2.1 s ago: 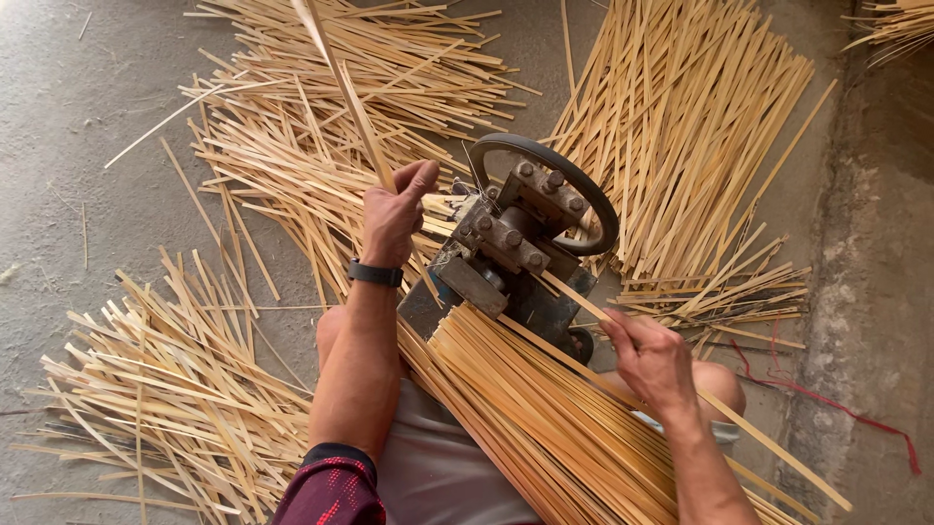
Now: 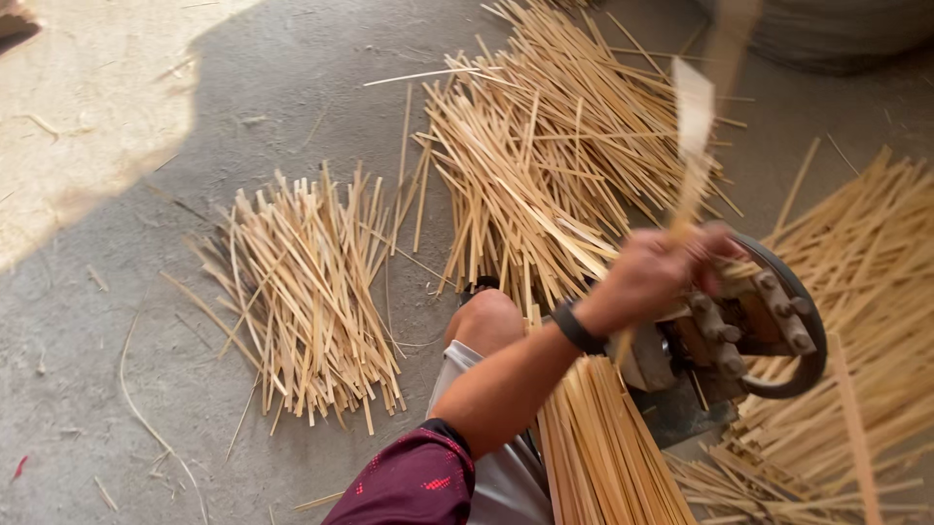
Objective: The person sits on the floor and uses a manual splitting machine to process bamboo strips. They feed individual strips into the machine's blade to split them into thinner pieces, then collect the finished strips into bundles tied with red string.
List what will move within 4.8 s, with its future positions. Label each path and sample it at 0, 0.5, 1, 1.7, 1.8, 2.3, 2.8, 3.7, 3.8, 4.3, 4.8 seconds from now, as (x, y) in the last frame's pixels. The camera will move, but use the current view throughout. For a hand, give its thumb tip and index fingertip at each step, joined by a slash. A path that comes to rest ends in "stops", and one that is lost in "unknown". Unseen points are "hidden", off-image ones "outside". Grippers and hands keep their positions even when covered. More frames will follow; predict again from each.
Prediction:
bunch of thin split bamboo strips: (698, 146) (593, 162) (615, 156) (538, 135) (548, 149) (600, 181) (561, 146) (557, 150) (573, 155) (602, 176) (513, 144)
flat bamboo strip: hidden (722, 449) (661, 321) hidden hidden hidden hidden hidden hidden hidden hidden
flat bamboo strip: hidden hidden hidden (721, 466) (717, 439) (667, 315) (604, 194) hidden hidden hidden hidden
flat bamboo strip: hidden hidden hidden hidden hidden hidden hidden outside (761, 520) (662, 312) (540, 126)
left hand: (714, 247)/(734, 269) (635, 221)/(634, 232) (644, 223)/(657, 232) (589, 175)/(609, 187) (597, 181)/(607, 194) (643, 226)/(642, 231) (598, 186)/(610, 183) (596, 178)/(606, 190) (618, 194)/(614, 205) (638, 213)/(637, 229) (570, 168)/(585, 170)

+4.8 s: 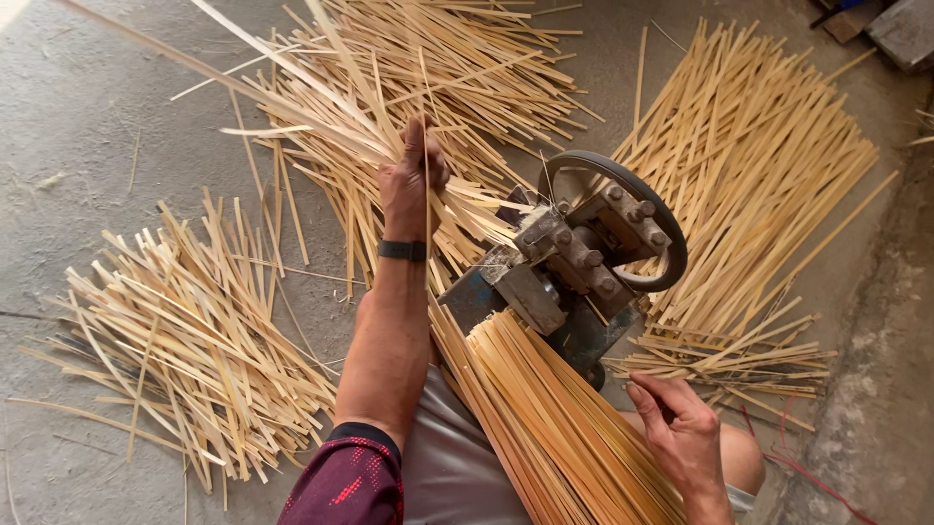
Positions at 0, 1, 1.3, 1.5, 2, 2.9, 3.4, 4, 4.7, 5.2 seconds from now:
bunch of thin split bamboo strips: (343, 117) (452, 126) (476, 150) (475, 151) (440, 132) (636, 308) (401, 137) (482, 123) (392, 92) (461, 106)
flat bamboo strip: hidden (742, 435) (679, 384) (606, 311) (427, 91) hidden hidden hidden hidden hidden
flat bamboo strip: hidden hidden hidden hidden hidden (778, 330) (742, 455) (532, 205) hidden hidden
flat bamboo strip: hidden hidden hidden hidden hidden hidden hidden hidden (745, 448) (571, 263)
left hand: (415, 127)/(434, 123) (443, 152)/(466, 138) (496, 185)/(492, 157) (504, 192)/(495, 159) (505, 169)/(504, 178) (505, 316)/(514, 315) (356, 115)/(370, 104) (511, 159)/(519, 172) (418, 121)/(436, 143) (496, 156)/(498, 153)
right hand: (633, 387)/(637, 371) (716, 414)/(722, 408) (653, 369)/(658, 361) (649, 363)/(657, 354) (650, 376)/(653, 363) (781, 339)/(800, 329) (711, 416)/(715, 408) (643, 391)/(644, 377) (687, 401)/(697, 387) (647, 354)/(656, 336)

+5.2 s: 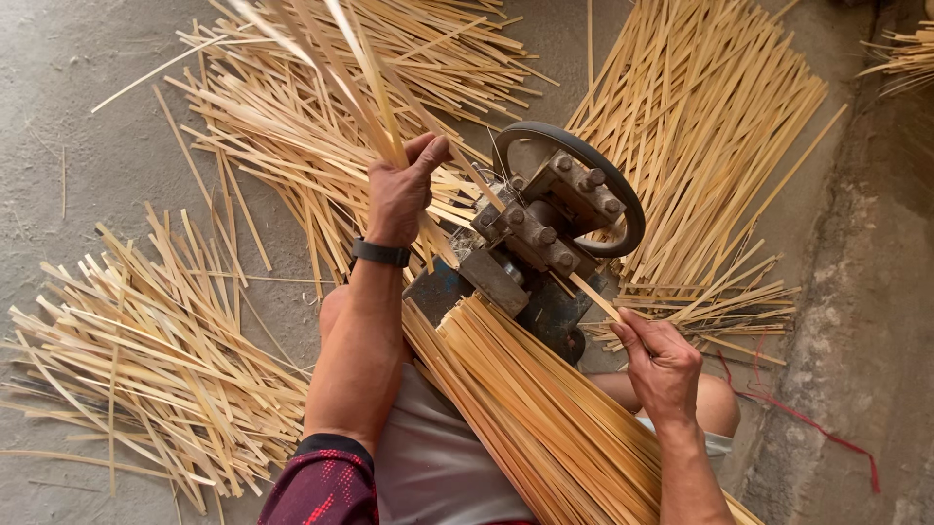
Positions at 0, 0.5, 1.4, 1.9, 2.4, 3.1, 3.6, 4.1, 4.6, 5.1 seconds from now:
bunch of thin split bamboo strips: (365, 109) (296, 103) outside (92, 425) (108, 437) hidden hidden hidden hidden hidden
flat bamboo strip: (533, 245) (384, 109) hidden hidden hidden hidden hidden hidden hidden hidden
flat bamboo strip: hidden hidden (547, 315) (703, 356) (706, 417) (352, 121) (361, 108) (345, 91) hidden hidden
flat bamboo strip: hidden hidden hidden hidden hidden hidden (674, 387) (599, 315) (372, 85) (672, 279)
left hand: (438, 145)/(441, 141) (379, 110)/(394, 97) (59, 312)/(106, 293) (191, 359)/(144, 376) (358, 162)/(353, 151) (424, 160)/(431, 167) (360, 136)/(382, 132) (378, 129)/(389, 136) (381, 99)/(394, 97) (601, 338)/(605, 332)
right hand: (616, 326)/(624, 307) (602, 385)/(603, 362) (530, 323)/(511, 306) (779, 457)/(768, 455) (752, 455)/(755, 449) (619, 428)/(619, 424) (696, 407)/(702, 401) (631, 348)/(637, 336) (636, 357)/(640, 350) (666, 323)/(662, 276)

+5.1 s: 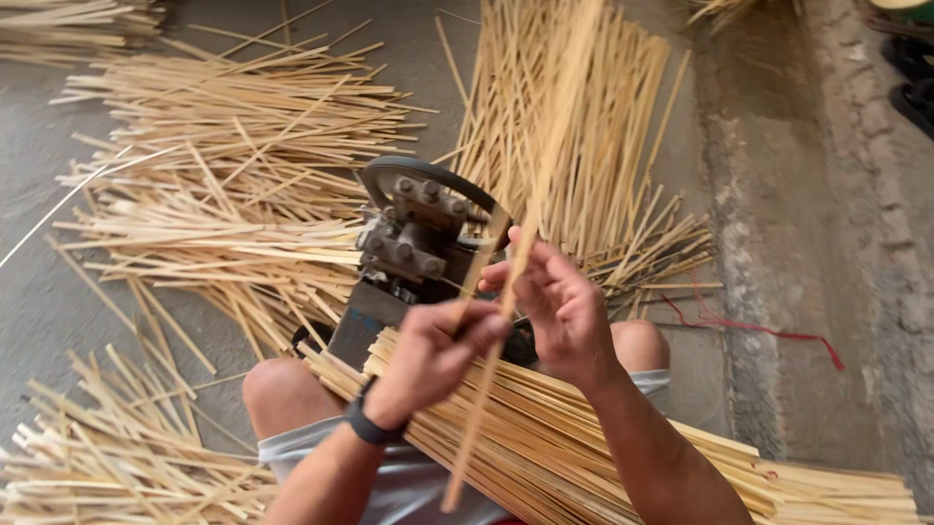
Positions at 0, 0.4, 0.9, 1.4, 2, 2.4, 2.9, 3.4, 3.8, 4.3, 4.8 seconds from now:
flat bamboo strip: (525, 241) (571, 231) (647, 343) (601, 329) (220, 151) (418, 141) (634, 336) (545, 302) (267, 177) (78, 176) (199, 156)
left hand: (490, 317)/(496, 310) (280, 234)/(310, 234) (319, 210)/(328, 218) (327, 206)/(334, 210) (278, 204)/(291, 196) (354, 253)/(355, 219) (374, 263)/(347, 233) (327, 208)/(323, 202) (319, 192)/(337, 191) (234, 192)/(252, 184) (243, 192)/(267, 188)
right hand: (523, 283)/(514, 241) (644, 303)/(634, 307) (633, 335)/(631, 326) (609, 328)/(610, 324) (561, 382)/(561, 375) (565, 359)/(579, 324) (591, 326)/(593, 317) (540, 301)/(546, 299) (541, 352)/(541, 342) (555, 373)/(555, 368) (601, 329)/(601, 322)

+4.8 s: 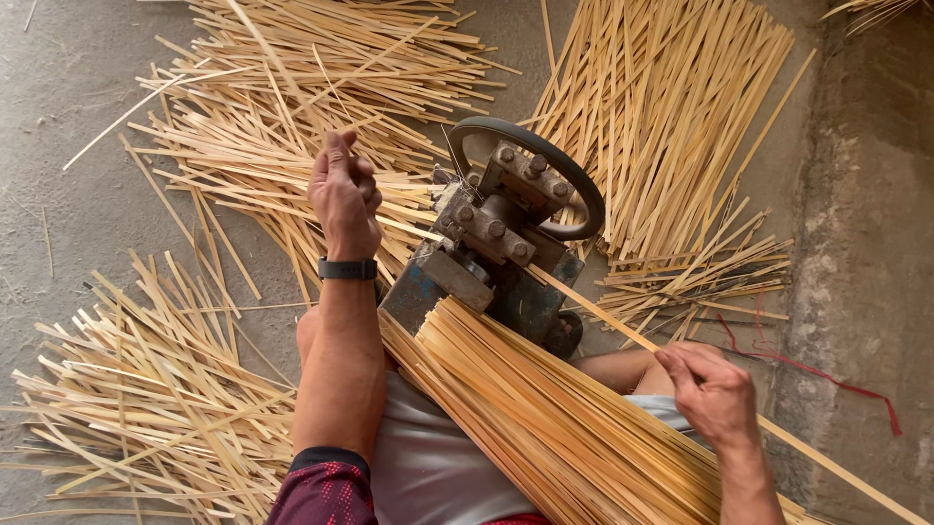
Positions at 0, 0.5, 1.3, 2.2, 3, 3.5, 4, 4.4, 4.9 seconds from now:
flat bamboo strip: (299, 95) (353, 145) hidden hidden hidden hidden hidden hidden hidden
flat bamboo strip: (715, 391) (554, 274) hidden hidden hidden hidden hidden hidden hidden
flat bamboo strip: hidden hidden hidden (633, 315) (308, 133) hidden hidden hidden hidden
flat bamboo strip: hidden hidden hidden hidden (633, 377) (689, 360) (446, 193) (329, 127) hidden
bunch of thin split bamboo strips: hidden hidden hidden (301, 93) (266, 111) (330, 121) (345, 126) (274, 120) (720, 249)
left hand: (334, 140)/(355, 140) (400, 156)/(415, 159) (483, 232)/(502, 223) (388, 161)/(394, 158) (330, 133)/(365, 135) (388, 153)/(388, 146) (402, 153)/(414, 151) (336, 125)/(358, 116) (631, 329)/(636, 331)
right hand: (662, 353)/(662, 346) (609, 312)/(612, 302) (609, 324)/(635, 281) (582, 289)/(590, 289) (608, 365)/(603, 356) (597, 307)/(597, 290) (592, 303)/(598, 286) (590, 315)/(593, 290) (783, 267)/(749, 259)

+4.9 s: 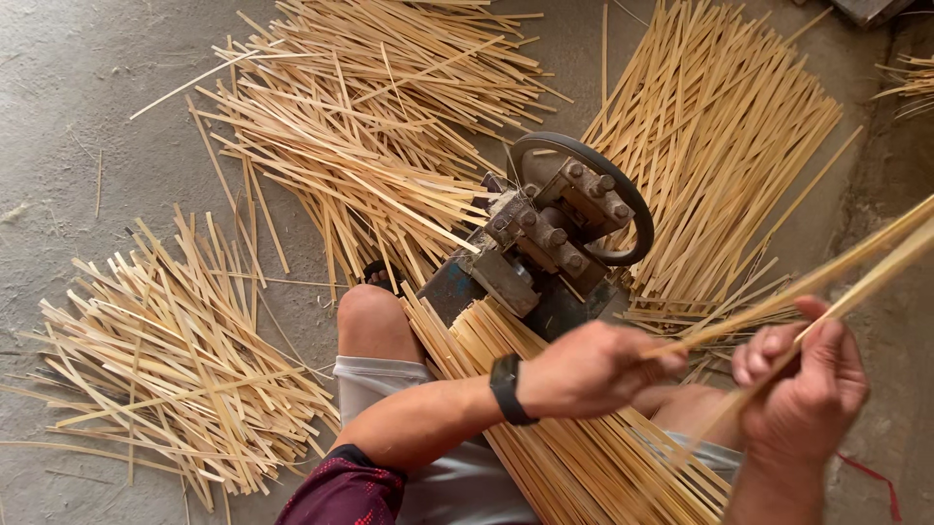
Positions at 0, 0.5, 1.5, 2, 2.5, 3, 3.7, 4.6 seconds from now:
flat bamboo strip: (825, 321) (719, 406) (376, 128) hidden hidden hidden hidden hidden
flat bamboo strip: hidden hidden (685, 440) (716, 425) (645, 354) (436, 139) hidden hidden
flat bamboo strip: hidden hidden hidden hidden hidden hidden (671, 412) (676, 378)
bunch of thin split bamboo strips: (773, 299) (382, 128) (308, 118) (348, 110) (419, 133) (394, 130) (345, 127) (384, 122)
left hand: (672, 362)/(673, 365) (447, 159)/(458, 170) (385, 133)/(414, 135) (408, 132)/(430, 143) (469, 164)/(471, 167) (444, 144)/(457, 148) (392, 128)/(419, 132) (440, 149)/(443, 155)
right hand: (826, 326)/(793, 313) (712, 400)/(713, 399) (661, 408)/(657, 404) (708, 412)/(708, 405) (643, 358)/(648, 348) (645, 447)/(645, 442) (646, 398)/(654, 383) (621, 337)/(628, 326)

